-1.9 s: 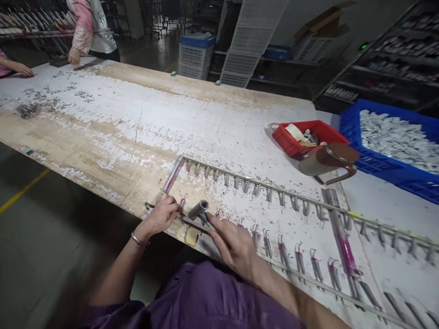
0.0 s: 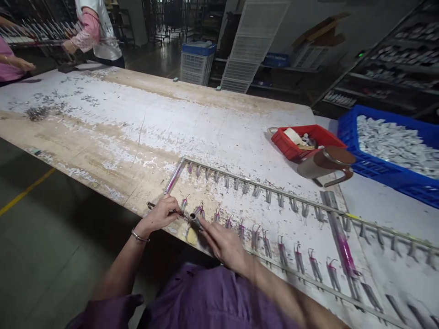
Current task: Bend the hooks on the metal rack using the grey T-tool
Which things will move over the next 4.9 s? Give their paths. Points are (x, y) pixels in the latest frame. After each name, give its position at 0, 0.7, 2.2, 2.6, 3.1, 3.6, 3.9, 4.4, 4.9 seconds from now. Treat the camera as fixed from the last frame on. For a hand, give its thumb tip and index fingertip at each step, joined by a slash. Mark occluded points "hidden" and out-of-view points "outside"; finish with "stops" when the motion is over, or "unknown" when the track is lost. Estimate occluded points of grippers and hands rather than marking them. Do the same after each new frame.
grey T-shaped pipe tool: (196, 221) (198, 218) (196, 214) (196, 213) (189, 214) (195, 213) (196, 212) (191, 215) (191, 218)
right hand: (210, 233)/(202, 216) (207, 231)/(201, 215) (205, 229)/(201, 213) (203, 228)/(198, 212) (200, 227)/(193, 212) (201, 228)/(196, 212) stops

